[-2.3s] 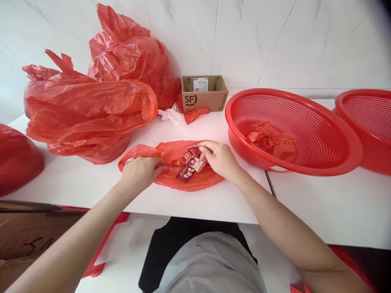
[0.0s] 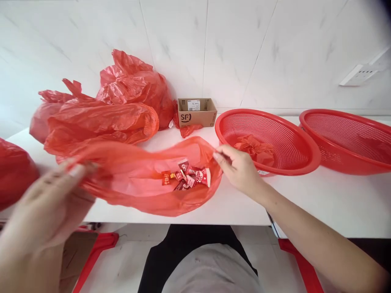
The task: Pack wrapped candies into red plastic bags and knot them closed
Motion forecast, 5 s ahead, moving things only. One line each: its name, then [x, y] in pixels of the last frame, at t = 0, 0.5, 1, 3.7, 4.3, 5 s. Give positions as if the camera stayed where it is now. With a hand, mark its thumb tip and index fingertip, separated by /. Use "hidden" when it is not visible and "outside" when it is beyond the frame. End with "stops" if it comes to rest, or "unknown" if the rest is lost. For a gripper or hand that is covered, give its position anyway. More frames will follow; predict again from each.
red plastic bag of candies: [153, 179] [145, 194] [160, 192] [172, 194] [171, 191] [176, 178]
small knotted red plastic bag: [255, 150] [255, 150] [255, 150] [224, 165] [228, 177] [228, 177]
red and white candy packet: [200, 176] [182, 202] hidden hidden hidden hidden
left hand: [99, 168]/[106, 171] [74, 150]/[77, 161] [70, 141]/[71, 144] [180, 148]/[178, 162] [165, 162]/[165, 169] [145, 187]/[150, 191]
right hand: [218, 153]/[215, 157] [198, 198]/[192, 205] [215, 126]/[211, 129] [220, 152]/[217, 144] [182, 156]/[174, 145] [212, 138]/[212, 142]

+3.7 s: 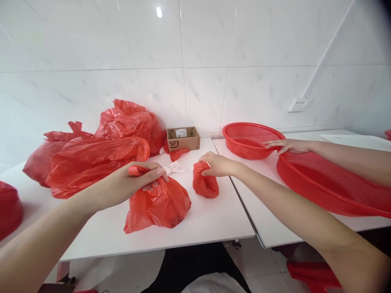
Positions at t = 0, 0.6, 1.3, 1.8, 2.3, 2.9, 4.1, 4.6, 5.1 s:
red plastic bag of candies: [158, 203] [158, 204] [164, 197] [171, 213] [166, 202] [168, 218] hidden outside hidden
small knotted red plastic bag: [205, 181] [196, 186] [196, 186] [196, 186] [196, 186] [196, 186] [198, 183] [201, 182] [188, 185]
left hand: [163, 169]/[163, 180] [153, 181]/[153, 186] [137, 206]/[141, 211] [172, 181]/[173, 190] [165, 185]/[169, 184] [161, 193]/[163, 188] unknown
right hand: [201, 171]/[199, 165] [166, 175]/[160, 168] [194, 160]/[195, 163] [151, 167]/[151, 163] [174, 186]/[175, 182] [167, 188]/[167, 180] [208, 172]/[208, 171] [211, 174]/[212, 174] [195, 172]/[199, 176]

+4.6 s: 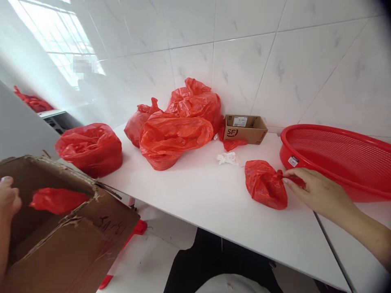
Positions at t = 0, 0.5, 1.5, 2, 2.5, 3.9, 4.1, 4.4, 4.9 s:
small knotted red plastic bag: [266, 184] [260, 184] [247, 185] hidden hidden hidden hidden hidden hidden
open red plastic bag: [176, 133] [176, 133] [176, 133] [176, 133] [175, 134] hidden hidden [282, 206] [254, 197]
white double-happiness candy packet: hidden hidden hidden hidden hidden [324, 165] [326, 142] [265, 199] [263, 196]
right hand: [285, 179]/[286, 179] [273, 172]/[274, 178] [251, 179]/[250, 182] [233, 160]/[234, 164] [206, 135]/[203, 133] [329, 165]/[339, 165] [333, 147]/[334, 154] [276, 200]/[279, 205] [280, 196]/[269, 191]

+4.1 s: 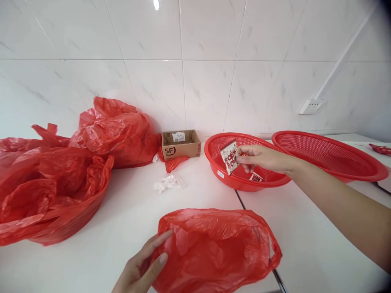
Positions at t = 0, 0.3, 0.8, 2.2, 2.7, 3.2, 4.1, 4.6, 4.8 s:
open red plastic bag: hidden [213, 238] [189, 235] [200, 238] [198, 238] [198, 240] [203, 251] [197, 266] [197, 266]
white double-happiness candy packet: [230, 157] [191, 245] [204, 222] [205, 226] stops
white and red CANDY packet: hidden hidden hidden hidden hidden hidden [188, 212] [174, 231] [168, 241]
right hand: [236, 161]/[239, 165] [202, 240]/[209, 240] [218, 214]/[211, 210] [219, 163]/[216, 160] unknown

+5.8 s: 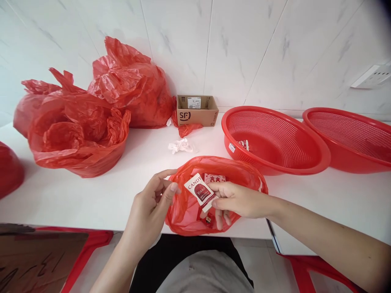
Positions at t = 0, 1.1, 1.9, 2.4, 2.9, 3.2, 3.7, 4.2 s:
open red plastic bag: [214, 197] [212, 207] stops
crumpled white tissue: [180, 146] [153, 151] [180, 137] [172, 171] [211, 160] [195, 185] [174, 165] [188, 153]
white and red CANDY packet: [200, 191] hidden [166, 166] [152, 169] [177, 166] [167, 165] [170, 171] [173, 177]
left hand: [174, 182]/[176, 173] [154, 158]/[160, 156] [169, 162]/[179, 157] [166, 163]/[177, 157] [171, 167]/[182, 157] [178, 167]/[174, 158] [165, 165]/[173, 156] [162, 167]/[173, 157]
right hand: [210, 204]/[201, 202] [158, 152]/[162, 156] [178, 129]/[174, 118] [167, 145]/[167, 151] [182, 129]/[173, 139] [173, 153]/[158, 150] [169, 142]/[166, 143] [179, 141]/[173, 147]

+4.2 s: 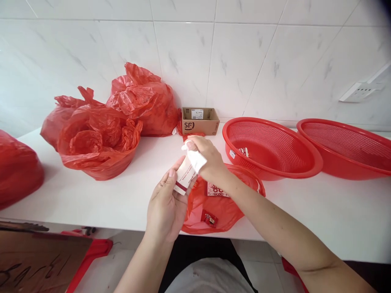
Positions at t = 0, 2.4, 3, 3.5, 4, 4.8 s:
open red plastic bag: [221, 202] [221, 202] [212, 194] [212, 195] [219, 193] [212, 193]
crumpled white tissue: [195, 157] [211, 153] stops
white and red CANDY packet: [185, 175] [198, 193] stops
red double-happiness candy packet: [243, 151] [246, 154] [206, 193] [204, 208] stops
left hand: [175, 168]/[184, 159] [165, 205]/[169, 201] [178, 199]/[169, 184] [178, 201]/[180, 198] [181, 196]/[182, 194] [178, 197]/[178, 196]
right hand: [188, 146]/[183, 152] [246, 158]/[247, 157] [214, 190]/[206, 176] [250, 163]/[243, 161] [246, 161]/[244, 158] [252, 175]/[254, 173]

